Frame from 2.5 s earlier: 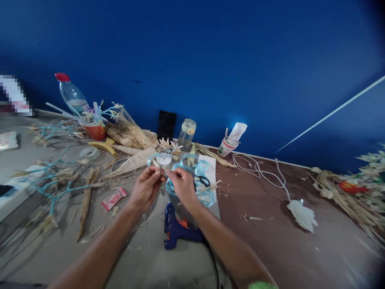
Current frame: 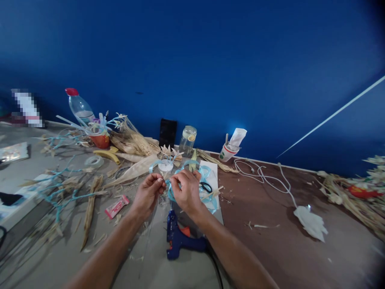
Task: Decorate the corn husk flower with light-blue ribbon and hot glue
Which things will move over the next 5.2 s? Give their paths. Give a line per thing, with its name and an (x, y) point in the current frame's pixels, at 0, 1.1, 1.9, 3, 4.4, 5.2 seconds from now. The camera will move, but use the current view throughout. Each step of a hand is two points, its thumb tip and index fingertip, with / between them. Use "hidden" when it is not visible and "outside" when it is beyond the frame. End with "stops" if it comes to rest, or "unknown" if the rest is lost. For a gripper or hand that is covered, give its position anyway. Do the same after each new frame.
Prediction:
small corn husk flower piece: (164, 178) (166, 178) (165, 177) (168, 180) (168, 176) (173, 180)
left hand: (164, 179)/(161, 179) (168, 181)/(167, 183) (164, 179)/(161, 180) (168, 181)/(165, 183) (167, 180)/(167, 184) (172, 186)/(174, 184)
right hand: (172, 177)/(173, 183) (167, 177)/(171, 193) (169, 177)/(169, 179) (172, 175)/(175, 189) (176, 178)/(175, 181) (179, 174)/(178, 175)

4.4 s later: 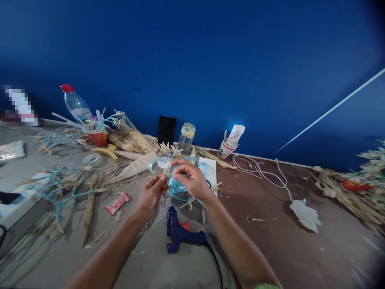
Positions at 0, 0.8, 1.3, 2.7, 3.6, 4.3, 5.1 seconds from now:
left hand: (166, 177)/(167, 180) (171, 182)/(174, 181) (172, 182)/(173, 179) (172, 182)/(172, 182) (168, 179)/(167, 181) (170, 179)/(170, 183) (169, 183)/(169, 185)

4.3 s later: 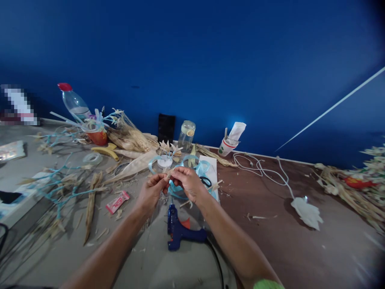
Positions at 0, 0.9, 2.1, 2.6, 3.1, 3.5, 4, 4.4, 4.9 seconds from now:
left hand: (170, 178)/(170, 181) (169, 182)/(169, 184) (163, 176)/(163, 176) (162, 175)/(161, 176) (167, 177)/(165, 179) (168, 181)/(165, 183) (167, 182)/(165, 184) (169, 180)/(169, 181) (169, 178)/(169, 178)
right hand: (171, 173)/(171, 177) (175, 169)/(178, 174) (175, 178)/(172, 172) (169, 177)/(168, 174) (168, 176)/(168, 177) (166, 180)/(168, 181) (165, 179)/(168, 181) (168, 174)/(171, 179) (168, 175)/(170, 177)

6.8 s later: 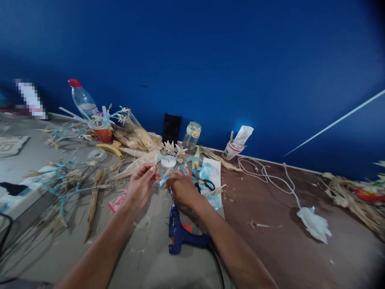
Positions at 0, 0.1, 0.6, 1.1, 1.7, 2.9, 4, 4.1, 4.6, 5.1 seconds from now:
small corn husk flower piece: (156, 165) (157, 165) (158, 166) (154, 164) (149, 164) (166, 171) (167, 175) (167, 175) (166, 170) (167, 175)
left hand: (156, 169)/(155, 168) (156, 169)/(155, 167) (157, 170)/(156, 168) (155, 168)/(153, 167) (151, 166)/(148, 165) (166, 175)/(166, 175) (165, 179)/(164, 178) (164, 179)/(162, 179) (163, 175)/(161, 175) (167, 180)/(166, 179)
right hand: (173, 188)/(167, 189) (174, 186)/(171, 188) (173, 188)/(170, 190) (170, 183)/(172, 184) (162, 184)/(159, 183) (167, 164)/(169, 171) (171, 175)/(174, 175) (173, 174)/(176, 174) (182, 162)/(178, 171) (169, 174)/(172, 176)

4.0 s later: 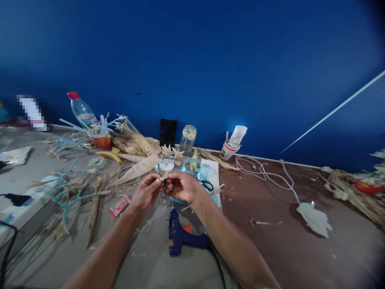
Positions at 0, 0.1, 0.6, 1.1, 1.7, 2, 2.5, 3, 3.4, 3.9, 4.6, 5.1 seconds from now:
small corn husk flower piece: (164, 177) (164, 177) (163, 172) (164, 177) (163, 180) (163, 176) (164, 176) (165, 174) (156, 172) (162, 176) (160, 177) (163, 173)
left hand: (162, 182)/(161, 181) (161, 182)/(159, 182) (160, 178)/(158, 178) (164, 182)/(163, 181) (162, 183)/(161, 184) (160, 182)/(159, 183) (163, 183)/(162, 181) (161, 180)/(161, 178) (154, 175)/(152, 173) (161, 178)/(161, 176) (160, 180)/(159, 180) (162, 180)/(161, 174)
right hand: (168, 178)/(171, 178) (170, 176)/(173, 176) (178, 164)/(175, 173) (165, 176)/(168, 179) (161, 174)/(168, 178) (167, 168)/(166, 178) (164, 179)/(167, 180) (172, 174)/(173, 177) (171, 178)/(166, 178) (160, 172)/(164, 174) (159, 173)/(164, 175) (167, 173)/(167, 177)

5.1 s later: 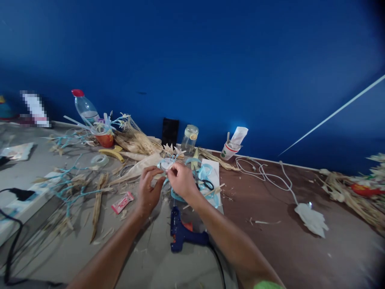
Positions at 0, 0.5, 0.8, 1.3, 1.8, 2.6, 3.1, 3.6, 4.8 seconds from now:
left hand: (165, 178)/(164, 173) (161, 177)/(160, 179) (158, 172)/(156, 170) (167, 180)/(169, 177) (166, 179)/(168, 181) (163, 179)/(165, 183) (166, 177)/(169, 176) (167, 179)/(168, 182) (170, 183)/(168, 188)
right hand: (169, 171)/(170, 175) (168, 168)/(171, 173) (170, 167)/(173, 170) (167, 170)/(171, 174) (164, 172)/(170, 175) (162, 172)/(169, 175) (167, 168)/(173, 172) (166, 174)/(171, 178) (174, 178)/(173, 182)

